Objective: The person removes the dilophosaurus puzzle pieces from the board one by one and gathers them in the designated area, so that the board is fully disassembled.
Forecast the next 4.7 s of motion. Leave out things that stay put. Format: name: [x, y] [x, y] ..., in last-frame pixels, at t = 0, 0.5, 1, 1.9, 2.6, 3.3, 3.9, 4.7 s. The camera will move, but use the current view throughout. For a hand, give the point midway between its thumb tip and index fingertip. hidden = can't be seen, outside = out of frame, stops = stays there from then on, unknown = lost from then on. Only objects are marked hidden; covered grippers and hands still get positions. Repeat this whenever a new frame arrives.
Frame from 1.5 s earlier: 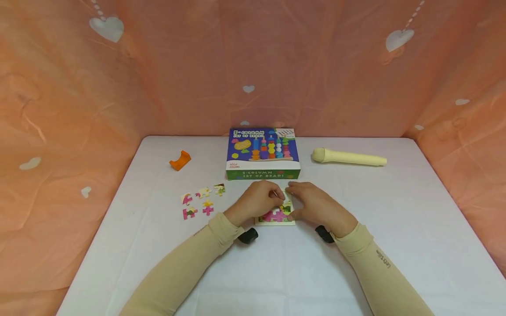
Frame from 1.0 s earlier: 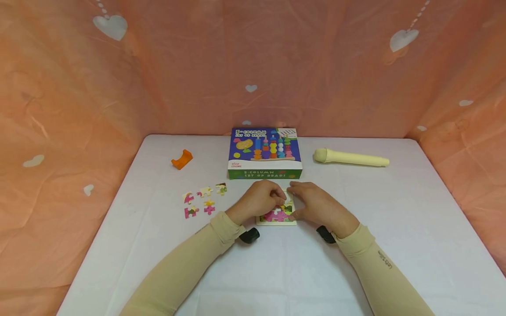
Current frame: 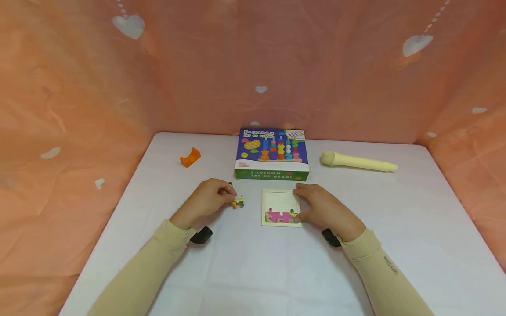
pink and green corner puzzle piece: [271, 217] [271, 217] [271, 217] [271, 217] [274, 217] [273, 216] [272, 215] [209, 225]
left hand: [234, 198] [226, 198] [253, 201] [269, 214] [269, 216] [269, 211] [270, 208] [205, 217]

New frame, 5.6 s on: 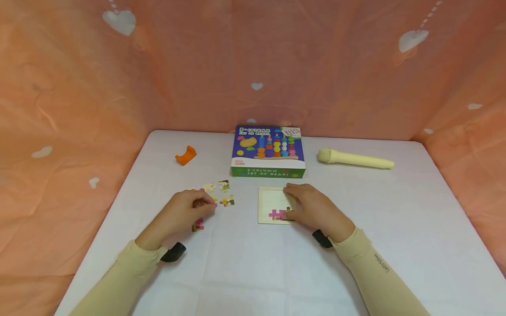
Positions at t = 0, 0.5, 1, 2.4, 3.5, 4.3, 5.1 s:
pink edge puzzle piece: [277, 215] [277, 215] [277, 215] [281, 214] [261, 211] [215, 218] [214, 219]
left hand: [213, 208] [270, 211] [274, 217] [275, 210] [256, 207] [210, 215] [245, 205]

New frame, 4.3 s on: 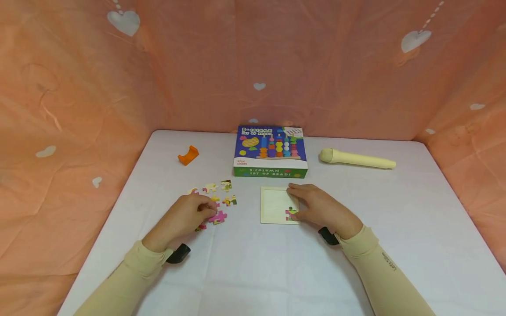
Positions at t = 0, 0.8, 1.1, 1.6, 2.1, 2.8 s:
left hand: [212, 214] [248, 205] [280, 208] [289, 213] [289, 214] unknown

